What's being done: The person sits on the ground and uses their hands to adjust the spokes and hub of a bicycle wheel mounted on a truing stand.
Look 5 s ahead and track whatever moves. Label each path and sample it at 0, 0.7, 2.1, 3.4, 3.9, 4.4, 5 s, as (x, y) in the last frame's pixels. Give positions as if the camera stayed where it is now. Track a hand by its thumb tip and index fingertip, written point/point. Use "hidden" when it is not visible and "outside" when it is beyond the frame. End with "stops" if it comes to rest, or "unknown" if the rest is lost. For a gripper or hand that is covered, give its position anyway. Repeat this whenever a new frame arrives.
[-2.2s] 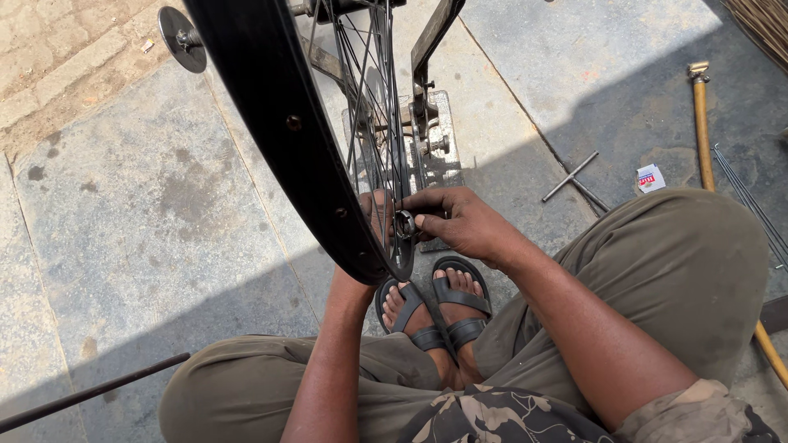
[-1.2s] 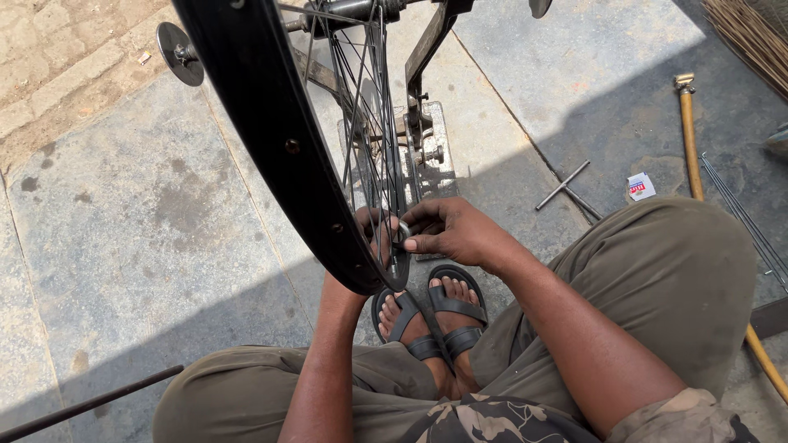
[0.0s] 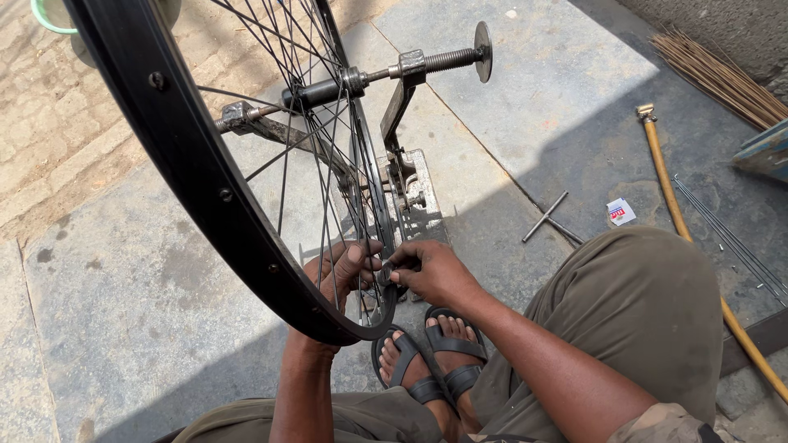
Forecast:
black spoked bicycle wheel: (281, 170) (281, 175) (288, 185) (288, 186) (282, 186) (283, 184) (289, 184)
round metal spoke wrench: (387, 273) (382, 270) (391, 250) (379, 269) (374, 258) (378, 261) (379, 265)
left hand: (357, 247)/(375, 249) (340, 241)/(357, 238) (358, 252)/(366, 257) (376, 269)/(365, 265) (363, 260)/(359, 249) (362, 255)/(367, 246) (364, 254)/(366, 246)
right hand: (393, 276)/(393, 264) (381, 276)/(388, 266) (391, 256)/(391, 239) (381, 271)/(384, 259) (386, 259)/(382, 240) (383, 261)/(377, 245) (384, 264)/(379, 250)

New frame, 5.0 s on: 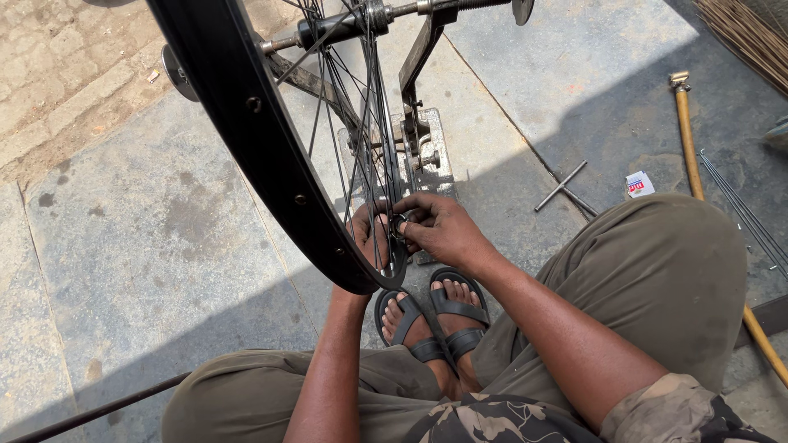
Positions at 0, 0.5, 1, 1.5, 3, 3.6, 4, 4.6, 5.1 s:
left hand: (382, 214)/(383, 206) (380, 210)/(392, 209) (372, 215)/(378, 225) (375, 208)/(379, 204) (376, 210)/(387, 221) (381, 224)/(378, 222) (369, 220)/(367, 213) (379, 215)/(382, 217) (375, 222)/(379, 227)
right hand: (403, 226)/(397, 211) (393, 239)/(395, 221) (401, 236)/(396, 222) (401, 221)/(399, 210) (393, 229)/(395, 213) (397, 229)/(399, 219) (403, 219)/(402, 206) (399, 227)/(396, 212) (396, 232)/(402, 225)

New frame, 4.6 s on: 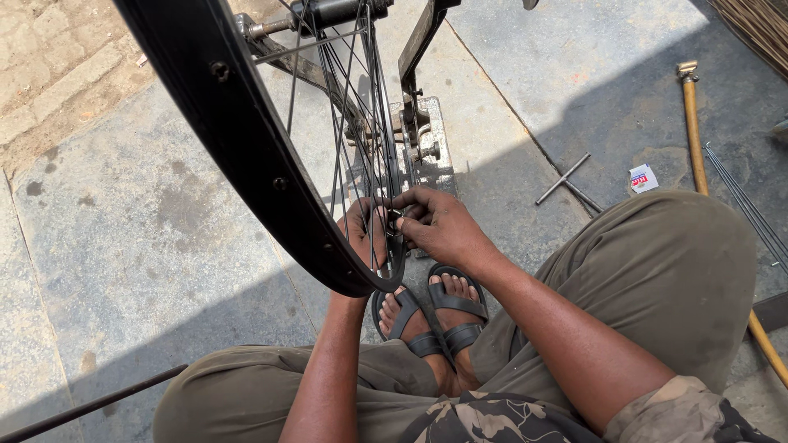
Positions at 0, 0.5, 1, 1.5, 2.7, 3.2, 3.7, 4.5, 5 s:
left hand: (379, 209)/(382, 211) (375, 216)/(379, 221) (399, 225)/(382, 228) (374, 214)/(370, 223) (382, 214)/(382, 205) (384, 219)/(373, 219) (382, 216)/(375, 207) (373, 207)/(373, 216) (373, 209)/(382, 215)
right hand: (400, 221)/(397, 206) (397, 227)/(403, 219) (400, 247)/(397, 219) (401, 236)/(397, 222) (392, 242)/(390, 221) (399, 230)/(391, 217) (394, 225)/(387, 214) (398, 229)/(397, 215) (399, 233)/(395, 216)

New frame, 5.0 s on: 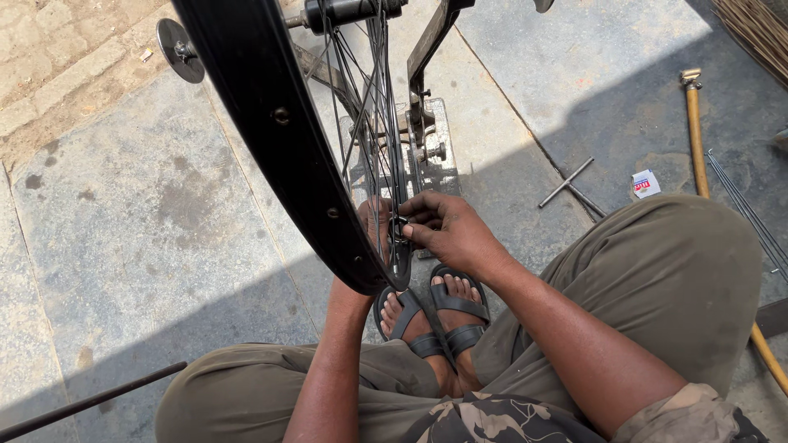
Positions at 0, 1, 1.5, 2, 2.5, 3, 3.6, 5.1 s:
round metal spoke wrench: (400, 229) (400, 232) (414, 210) (401, 229) stops
left hand: (381, 206)/(389, 213) (381, 210)/(379, 222) (383, 203)/(383, 192) (392, 211)/(388, 207) (407, 233)/(398, 208) (385, 223)/(384, 219) (385, 207)/(373, 239) (390, 207)/(381, 201)
right hand: (406, 230)/(403, 213) (408, 236)/(409, 219) (422, 210)/(421, 196) (406, 229)/(401, 218) (408, 231)/(404, 216) (404, 230)/(414, 220) (401, 243)/(401, 224) (403, 225)/(394, 216)

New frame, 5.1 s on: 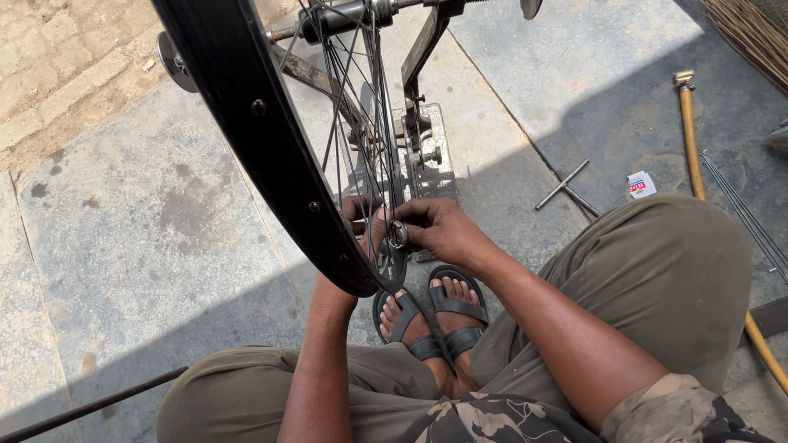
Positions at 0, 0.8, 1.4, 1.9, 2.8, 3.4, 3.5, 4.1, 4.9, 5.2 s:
black spoked bicycle wheel: (308, 137) (308, 139) (306, 139) (306, 138) (302, 142) (307, 139) (309, 140) (310, 133) (292, 137) (293, 141)
round metal spoke wrench: (396, 234) (394, 235) (397, 243) (395, 237) (404, 216) (399, 240) (401, 239) (397, 235) stops
left hand: (385, 211)/(376, 206) (373, 213)/(387, 224) (392, 225)/(393, 224) (376, 216)/(372, 227) (384, 220)/(385, 215) (395, 225)/(390, 214) (400, 230)/(395, 212) (392, 225)/(378, 226) (380, 224)/(381, 219) (379, 220)/(382, 227)
right hand: (399, 229)/(390, 220) (405, 235)/(410, 219) (403, 246)/(401, 221) (403, 237)/(403, 226) (412, 219)/(410, 206) (402, 233)/(397, 224) (405, 235)/(399, 221) (402, 234)/(406, 220) (403, 226)/(399, 214) (400, 230)/(397, 218)

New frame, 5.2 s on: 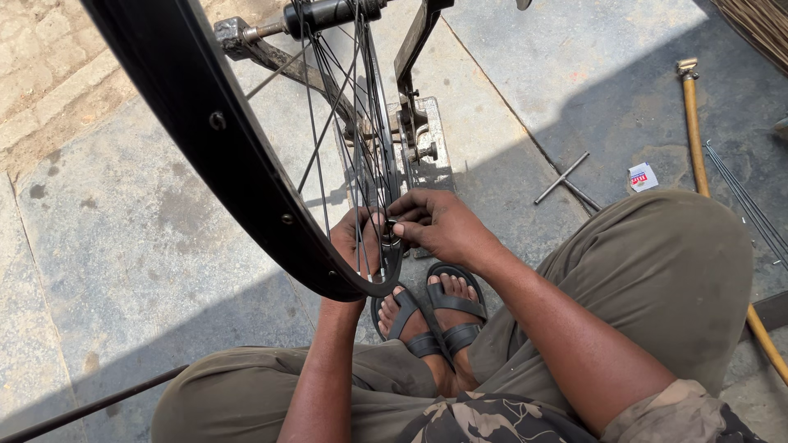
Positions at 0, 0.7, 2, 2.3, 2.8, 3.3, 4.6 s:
black spoked bicycle wheel: (287, 138) (302, 132) (298, 134) (301, 136) (300, 135) (287, 134) (306, 137)
round metal spoke wrench: (389, 231) (398, 234) (396, 231) (391, 234) (392, 229) (405, 215) (393, 225)
left hand: (377, 217)/(380, 224) (395, 220)/(382, 234) (383, 216)/(383, 205) (378, 212)/(381, 207) (383, 218)/(376, 218) (368, 210)/(362, 202) (380, 207)/(387, 213)
right hand: (398, 227)/(395, 214) (397, 246)/(397, 219) (399, 230)/(394, 221) (398, 233)/(387, 219) (397, 229)/(397, 218) (403, 214)/(406, 206) (391, 235)/(394, 212)

